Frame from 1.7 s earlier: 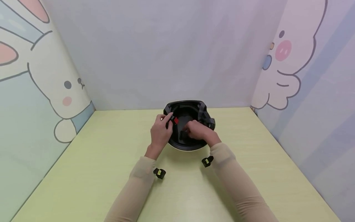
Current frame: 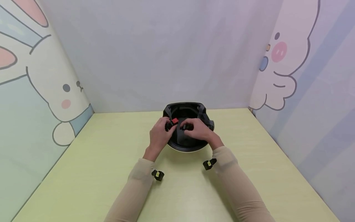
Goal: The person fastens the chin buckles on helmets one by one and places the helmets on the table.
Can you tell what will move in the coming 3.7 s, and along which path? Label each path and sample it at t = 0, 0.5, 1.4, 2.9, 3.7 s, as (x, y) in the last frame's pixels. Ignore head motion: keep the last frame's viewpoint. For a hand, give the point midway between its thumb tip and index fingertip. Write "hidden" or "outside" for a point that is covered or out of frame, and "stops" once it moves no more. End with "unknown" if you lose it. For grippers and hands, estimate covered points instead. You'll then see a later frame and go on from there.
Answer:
right hand: (182, 130) (183, 121) (182, 123) (180, 125) (178, 125)

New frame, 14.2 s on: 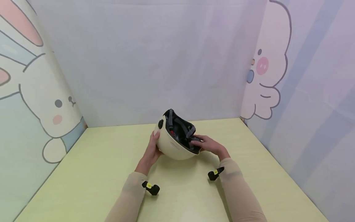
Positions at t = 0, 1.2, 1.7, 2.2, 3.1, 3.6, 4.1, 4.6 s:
right hand: (192, 140) (186, 140) (178, 146) (175, 148) (179, 147) (181, 146) (180, 141) (181, 138)

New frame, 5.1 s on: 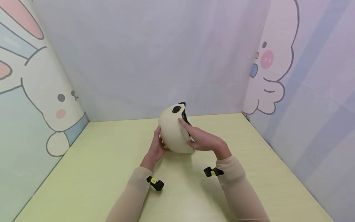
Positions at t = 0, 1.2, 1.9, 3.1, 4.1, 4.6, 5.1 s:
cream helmet with black lining: (176, 129) (176, 129) (176, 127) (179, 128) (183, 128) stops
left hand: (161, 126) (160, 127) (160, 128) (163, 128) (168, 130) stops
right hand: (184, 131) (186, 129) (184, 124) (186, 124) (187, 124) stops

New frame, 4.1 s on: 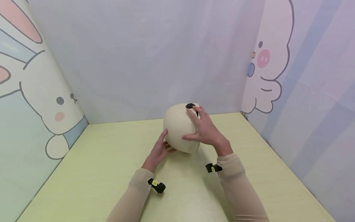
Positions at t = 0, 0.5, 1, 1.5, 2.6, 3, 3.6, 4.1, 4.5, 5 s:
right hand: (185, 124) (185, 125) (187, 123) (188, 121) (189, 119) (190, 118) (193, 116) (195, 116) (199, 117) (198, 117)

